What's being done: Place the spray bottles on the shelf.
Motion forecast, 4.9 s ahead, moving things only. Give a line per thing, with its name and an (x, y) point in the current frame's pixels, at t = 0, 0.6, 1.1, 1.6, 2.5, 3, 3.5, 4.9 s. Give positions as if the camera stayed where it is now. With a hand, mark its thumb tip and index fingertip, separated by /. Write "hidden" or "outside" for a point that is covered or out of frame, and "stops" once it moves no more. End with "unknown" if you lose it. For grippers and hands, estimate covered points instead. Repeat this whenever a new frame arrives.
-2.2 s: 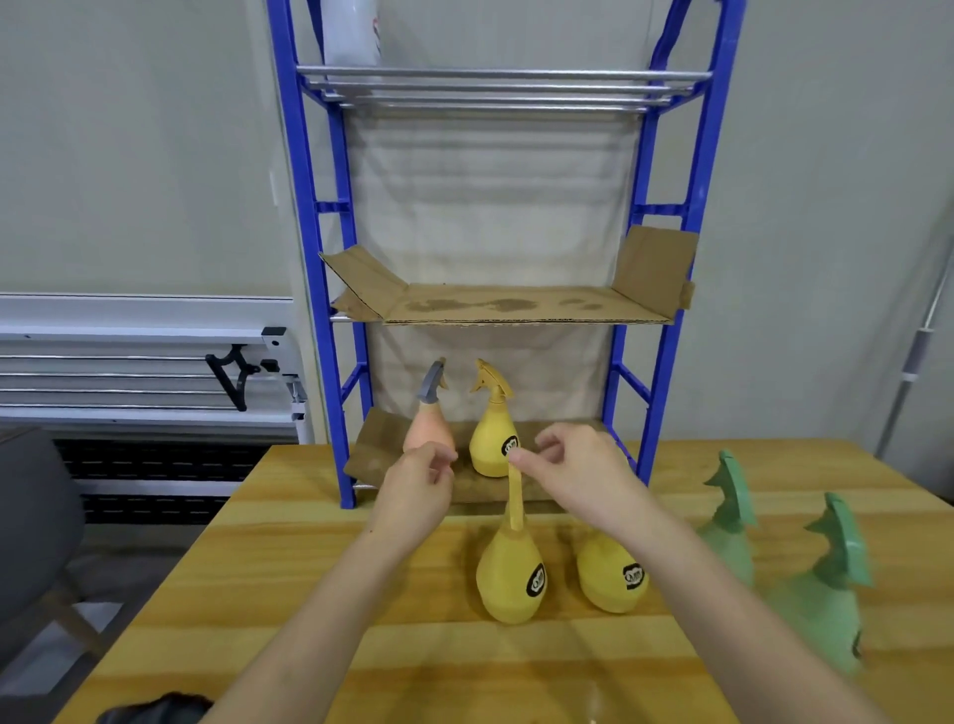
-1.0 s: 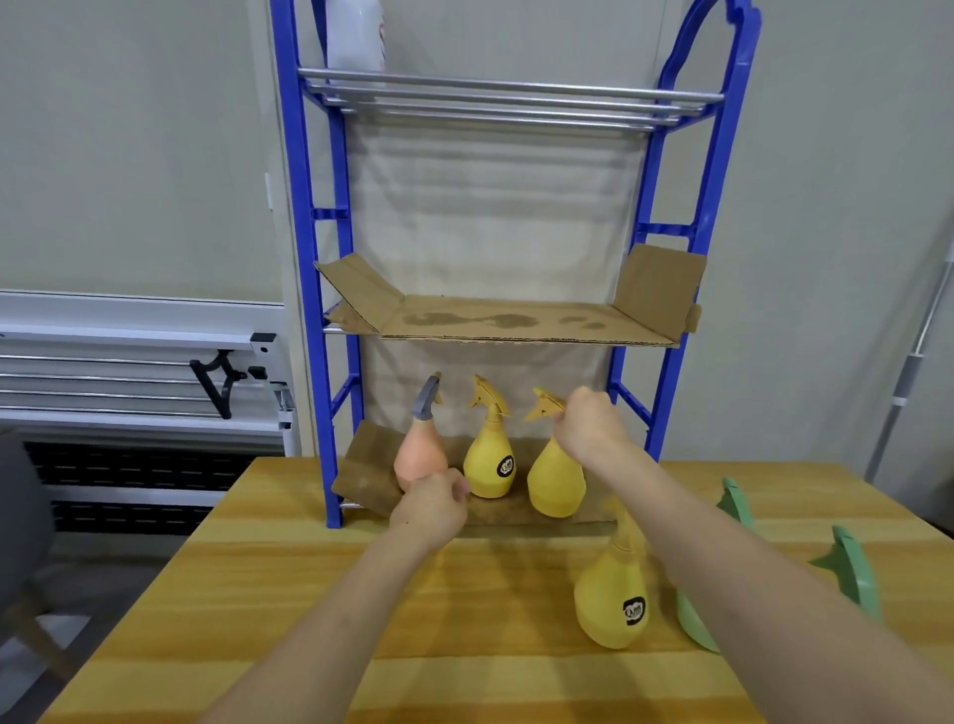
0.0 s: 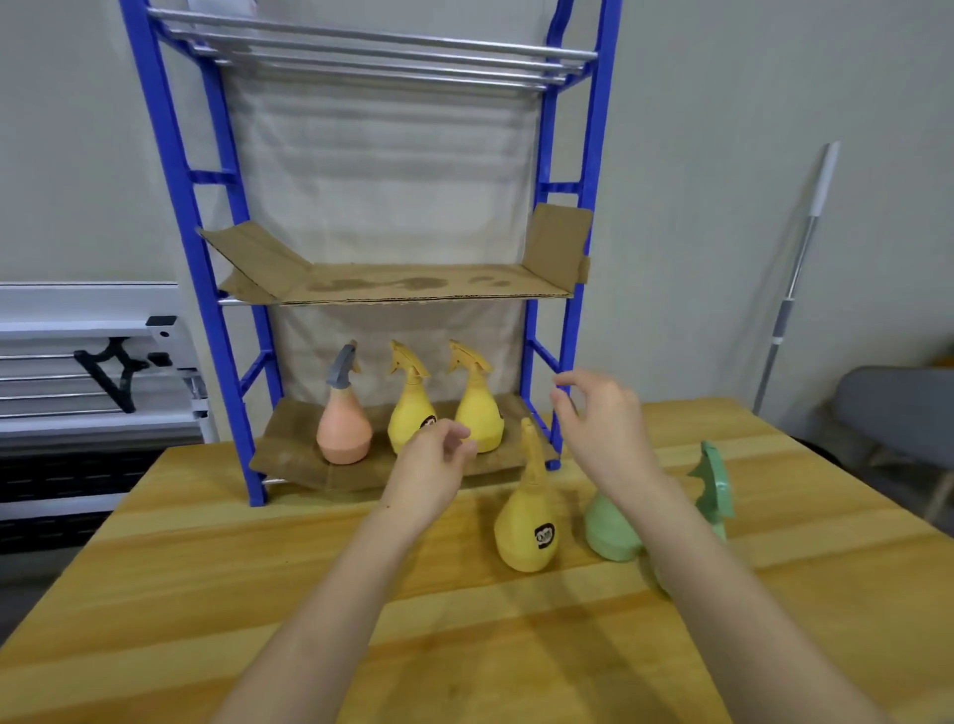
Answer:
yellow spray bottle: (526, 519) (535, 523) (479, 443) (371, 235) (329, 244) (323, 238) stops
green spray bottle: (611, 524) (617, 514) (554, 447) (453, 232) (387, 241) (392, 227) stops
green spray bottle: (710, 515) (710, 515) (710, 515) (710, 515) (710, 515) (710, 515) (710, 515) (582, 259)
left hand: (471, 441)/(468, 433) (545, 498)/(521, 468) (490, 416)/(469, 418) (380, 173)/(355, 166) (338, 201)/(303, 180) (390, 234)/(384, 215) (582, 420)/(586, 416) (455, 253)/(449, 242)
right hand: (560, 391)/(557, 381) (613, 475)/(645, 436) (543, 404)/(563, 383) (441, 171)/(456, 161) (378, 204)/(392, 196) (463, 226)/(466, 208) (711, 404)/(709, 384) (575, 246)/(578, 231)

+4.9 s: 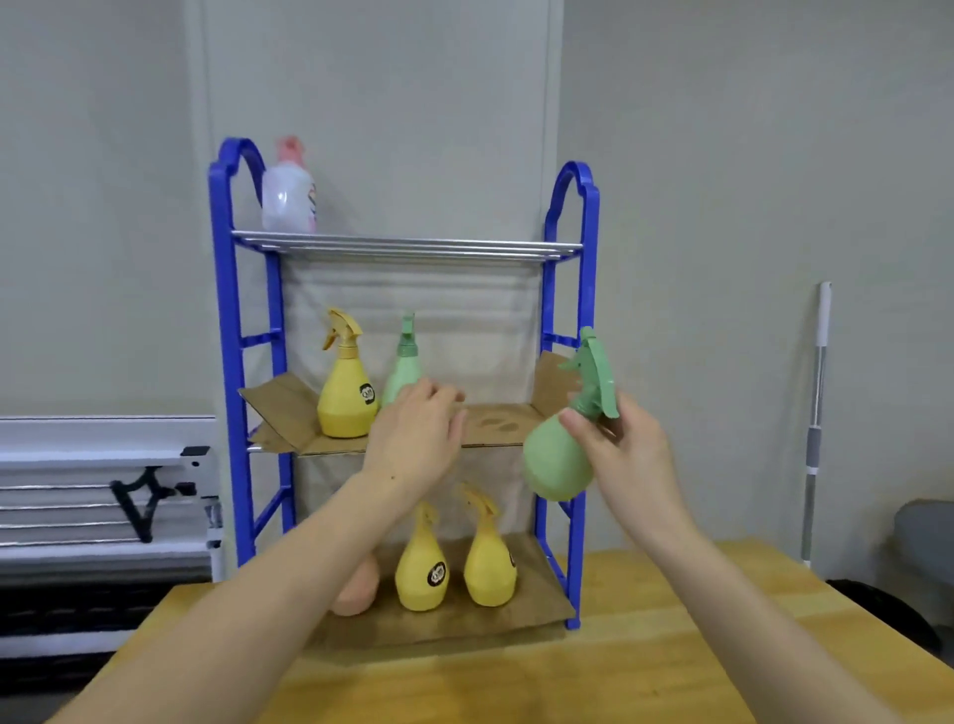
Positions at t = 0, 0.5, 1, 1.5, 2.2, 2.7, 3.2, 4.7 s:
green spray bottle: (404, 373) (408, 374) (411, 377) (417, 376) (435, 383) (433, 388) stops
green spray bottle: (563, 443) (481, 379) (484, 387) (488, 384) stops
left hand: (461, 411)/(456, 399) (430, 398)/(426, 367) (429, 411)/(425, 375) (425, 417)/(434, 375) (451, 399)/(419, 353) (445, 407)/(413, 365) (442, 406)/(414, 363) (380, 388)/(326, 357)
right hand: (566, 414)/(569, 400) (472, 348)/(478, 340) (474, 366)/(487, 356) (459, 396)/(489, 374) (475, 393)/(495, 372) stops

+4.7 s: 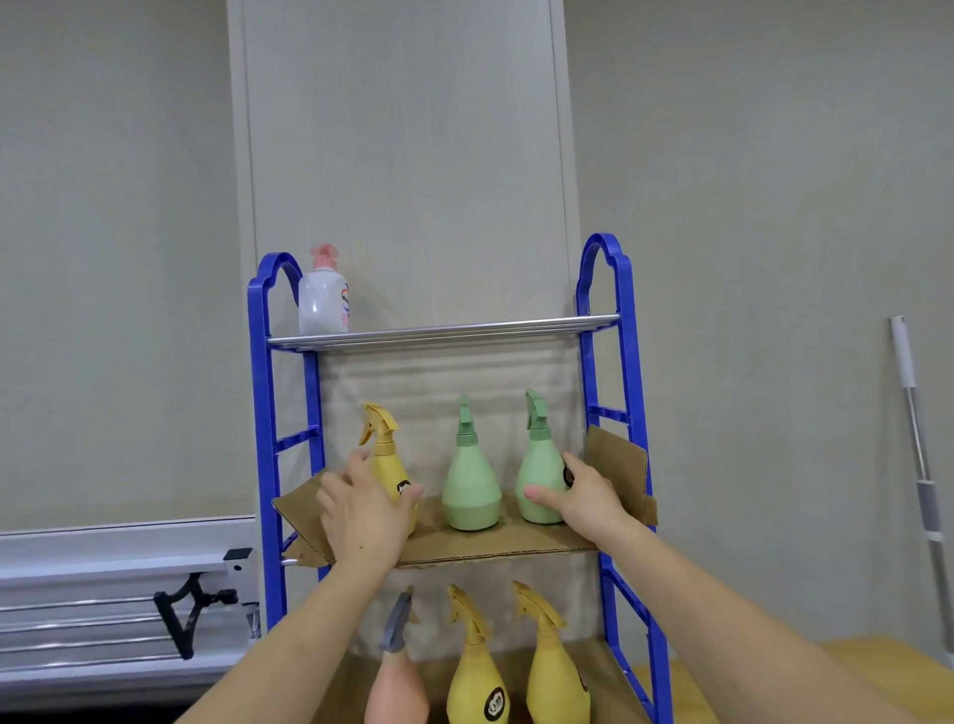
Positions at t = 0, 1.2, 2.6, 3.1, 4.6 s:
left hand: (417, 485)/(361, 455) (418, 497)/(381, 474) (415, 502)/(381, 485) (405, 489)/(386, 463) (502, 702)/(453, 650)
right hand: (526, 488)/(545, 455) (525, 488)/(546, 453) (526, 490)/(546, 454) (533, 485)/(556, 442) (530, 706)/(563, 653)

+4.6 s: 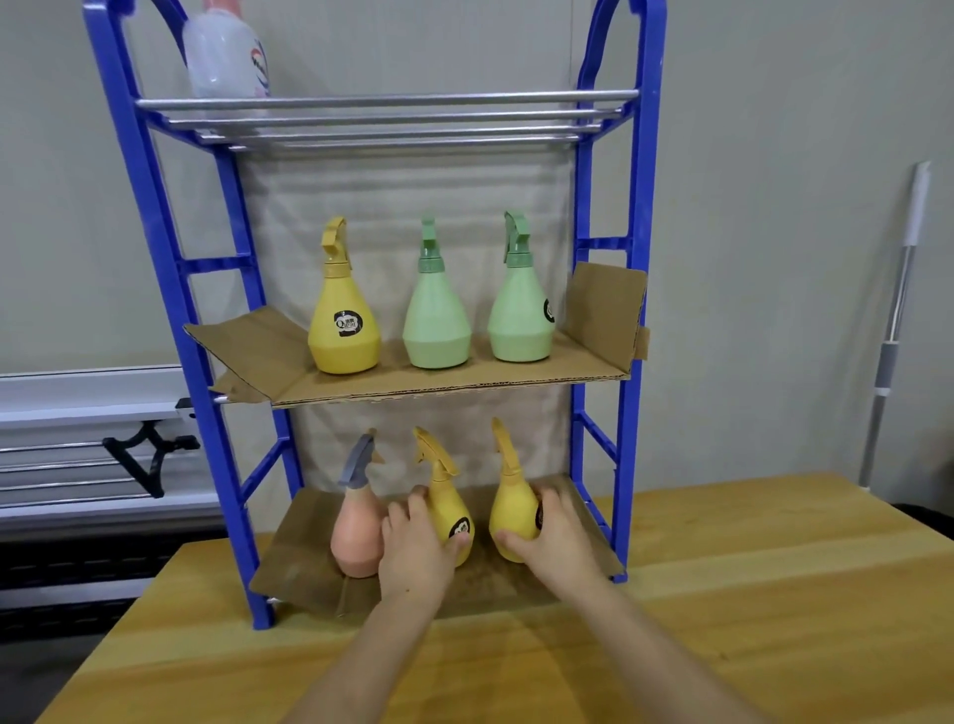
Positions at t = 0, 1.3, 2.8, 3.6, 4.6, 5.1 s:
left hand: (467, 529)/(419, 486) (462, 530)/(421, 492) (476, 536)/(442, 495) (477, 538)/(442, 495) (383, 549)/(342, 502) (383, 544)/(338, 499)

